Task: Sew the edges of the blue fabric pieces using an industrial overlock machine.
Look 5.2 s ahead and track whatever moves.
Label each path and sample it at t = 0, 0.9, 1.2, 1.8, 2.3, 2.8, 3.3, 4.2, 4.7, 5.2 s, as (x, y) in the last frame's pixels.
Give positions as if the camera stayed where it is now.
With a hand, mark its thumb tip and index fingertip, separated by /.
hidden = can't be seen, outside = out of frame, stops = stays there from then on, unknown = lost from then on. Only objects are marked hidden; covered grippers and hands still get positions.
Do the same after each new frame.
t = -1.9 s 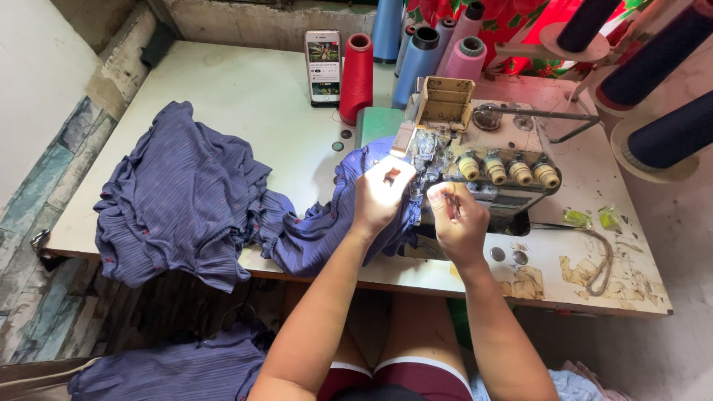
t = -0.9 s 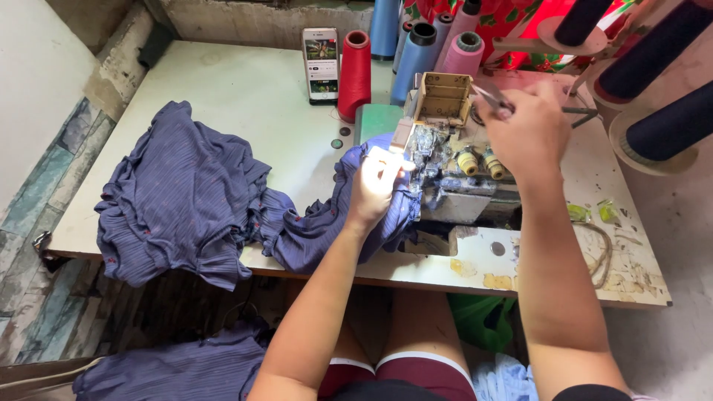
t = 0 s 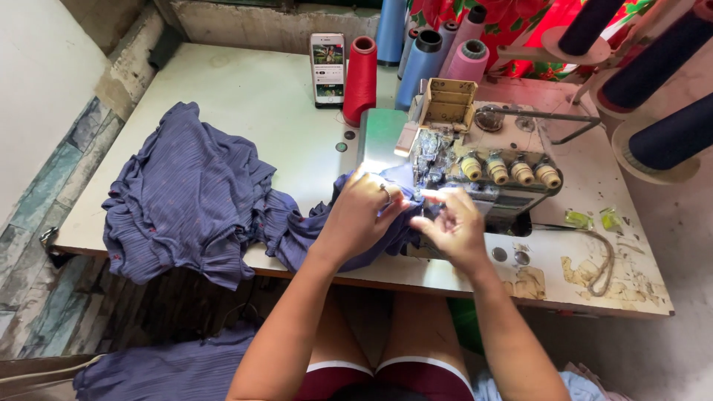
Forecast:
blue striped fabric piece: (340, 221) (343, 224) (366, 206) (352, 180) (344, 182) (340, 183) (339, 179) (345, 191) (338, 190) (341, 188)
metal thread snips: (446, 219) (430, 224) (430, 238) (424, 245) (429, 238) (430, 237) (432, 236) (422, 258) (417, 261) (422, 235)
left hand: (405, 204)/(400, 201) (407, 212)/(408, 198) (364, 233)/(391, 194) (430, 208)/(414, 207) (410, 195)/(407, 167) (411, 192)/(407, 161) (411, 190)/(407, 161) (431, 236)/(412, 233) (402, 196)/(401, 176) (398, 190)/(386, 166)
right hand: (409, 222)/(421, 196) (420, 207)/(417, 208) (421, 219)/(416, 216) (421, 224)/(421, 219) (423, 220)/(424, 218) (423, 215)/(425, 214) (421, 216)/(422, 212) (407, 235)/(410, 230) (406, 237)/(410, 234) (411, 220)/(418, 217)

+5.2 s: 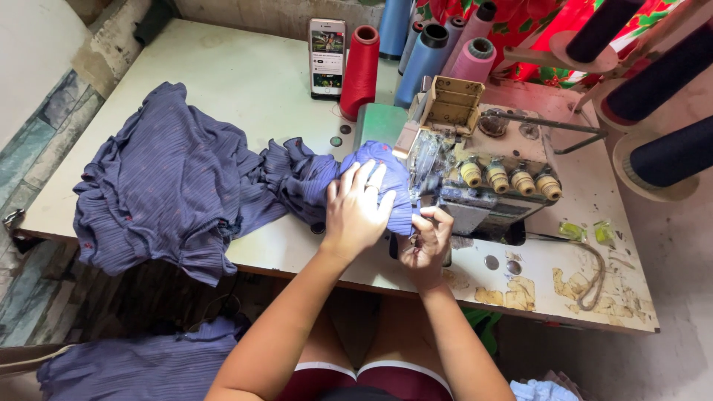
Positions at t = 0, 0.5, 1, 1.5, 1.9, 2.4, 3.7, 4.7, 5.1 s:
blue striped fabric piece: (334, 186) (335, 189) (336, 192) (335, 194) (337, 197) stops
metal thread snips: (414, 239) (414, 240) (417, 241) (416, 242) (417, 242) (416, 241) (589, 197) hidden hidden
left hand: (393, 192)/(383, 166) (386, 207)/(371, 178) (375, 226)/(373, 207) (378, 236)/(376, 213) (386, 242)/(383, 220) (397, 258)/(400, 235) (426, 202)/(423, 169) (432, 207)/(427, 171) (435, 211)/(430, 173)
right hand: (404, 224)/(411, 221) (401, 224)/(411, 220) (400, 226)/(405, 217) (401, 226)/(406, 217) (400, 225)/(407, 215) (401, 222)/(407, 215) (570, 193)/(575, 175) (571, 178)/(572, 188) (583, 189)/(575, 200)

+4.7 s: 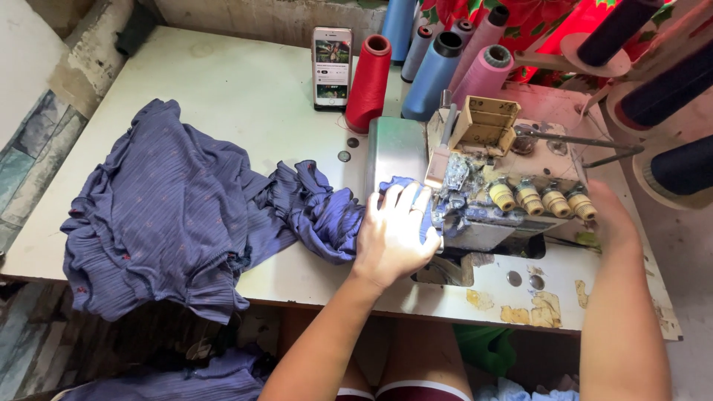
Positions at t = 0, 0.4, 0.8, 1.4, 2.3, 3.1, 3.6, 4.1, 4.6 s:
blue striped fabric piece: (334, 217) (336, 221) (337, 221) (343, 224) (352, 223) (361, 223) (364, 224) (404, 241) (407, 246)
metal thread snips: hidden hidden hidden (456, 84) hidden (477, 240) (479, 237) (598, 243) (634, 160)
left hand: (434, 230)/(426, 191) (437, 235)/(430, 193) (435, 231)/(432, 197) (448, 203)/(421, 192) (431, 207)/(448, 205) (446, 214)/(440, 215) (442, 216)/(440, 213) (427, 188)/(433, 168) (457, 205)/(449, 180)
right hand: (571, 185)/(572, 195) (581, 194)/(573, 205) outside/(685, 204) (445, 112)/(456, 113) (649, 26)/(679, 102) (478, 258)/(492, 255) (480, 252)/(491, 254) (583, 247)/(599, 219) (591, 139)/(619, 153)

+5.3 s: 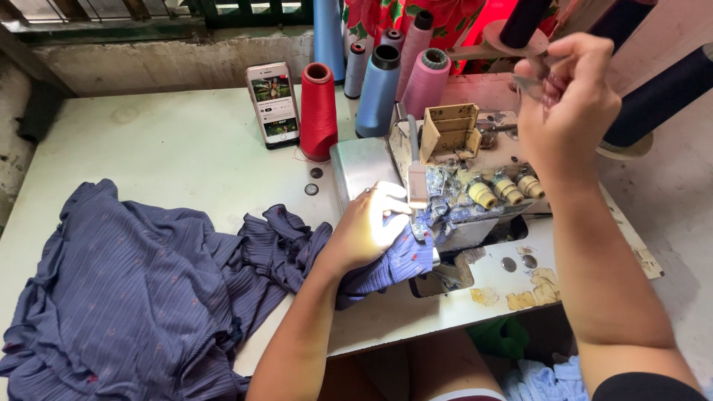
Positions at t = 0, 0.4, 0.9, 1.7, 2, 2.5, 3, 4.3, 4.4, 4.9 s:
blue striped fabric piece: (340, 256) (332, 256) (319, 244) (333, 241) (332, 239) (327, 231) (330, 225) (312, 233) (311, 233) (295, 225)
metal thread snips: (537, 89) (389, 95) (371, 88) (441, 281) (429, 284) (424, 270) (419, 248) (411, 245) (411, 245) (398, 212)
left hand: (403, 218)/(407, 217) (396, 214)/(417, 209) (393, 218)/(415, 199) (405, 281)/(408, 281) (413, 259)/(410, 254) (397, 251)/(397, 240) (400, 252)/(393, 261) (386, 222)/(384, 224) (377, 209)/(372, 201) (355, 189)/(335, 175)
right hand: (519, 52)/(554, 59) (389, 114)/(388, 116) (379, 118)/(395, 113) (423, 281)/(416, 246) (413, 266)/(409, 260) (407, 249)/(404, 245) (404, 241)/(401, 227) (387, 238)/(406, 228) (386, 237)/(406, 232) (399, 222)/(414, 218)

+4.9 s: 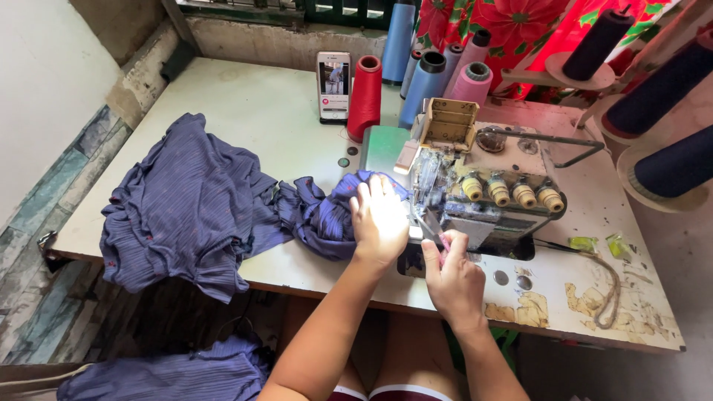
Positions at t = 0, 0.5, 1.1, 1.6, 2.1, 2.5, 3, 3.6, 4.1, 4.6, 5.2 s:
blue striped fabric piece: (334, 215) (337, 214) (335, 214) (356, 231) (349, 227) (346, 217) (349, 216) (348, 216) (351, 226) (346, 224) (340, 212)
metal thread snips: (431, 232) (421, 208) (422, 207) (445, 255) (438, 265) (429, 258) (428, 255) (429, 258) (433, 278) (432, 271) (442, 264)
left hand: (397, 199)/(382, 181) (398, 200)/(389, 189) (395, 212)/(392, 208) (419, 282)/(410, 272) (413, 226)/(414, 203) (412, 217)/(422, 186) (417, 220)/(426, 188) (419, 222)/(426, 188) (426, 238)/(420, 226) (421, 231)/(414, 204) (413, 198)/(409, 174)
right hand: (428, 241)/(446, 243) (413, 226)/(426, 235) (425, 224)/(438, 224) (437, 239)/(423, 229) (420, 253)/(418, 238) (424, 241)/(422, 231) (427, 240)/(423, 227) (430, 240)/(424, 229) (429, 260)/(424, 253) (423, 247)/(423, 243) (430, 245)/(431, 257)

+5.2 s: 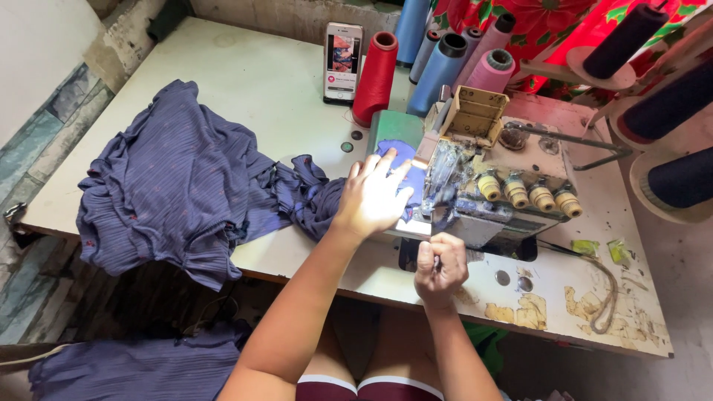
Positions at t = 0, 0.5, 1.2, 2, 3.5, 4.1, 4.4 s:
blue striped fabric piece: (332, 200) (327, 200) (340, 207) (347, 231) (358, 232) (364, 238) (364, 238)
metal thread snips: (436, 263) (430, 203) (461, 228) (482, 274) (427, 261) (487, 263) (479, 267)
left hand: (410, 191)/(408, 165) (396, 187)/(382, 169) (407, 218)/(397, 199) (428, 285)/(440, 255) (422, 278)/(449, 254) (447, 259)/(484, 212) (359, 97)/(362, 75)
right hand: (425, 242)/(425, 254) (427, 221)/(449, 214) (437, 219)/(465, 224) (437, 264)/(449, 268) (436, 254)/(440, 298) (492, 271)/(473, 255) (480, 278)/(465, 259)

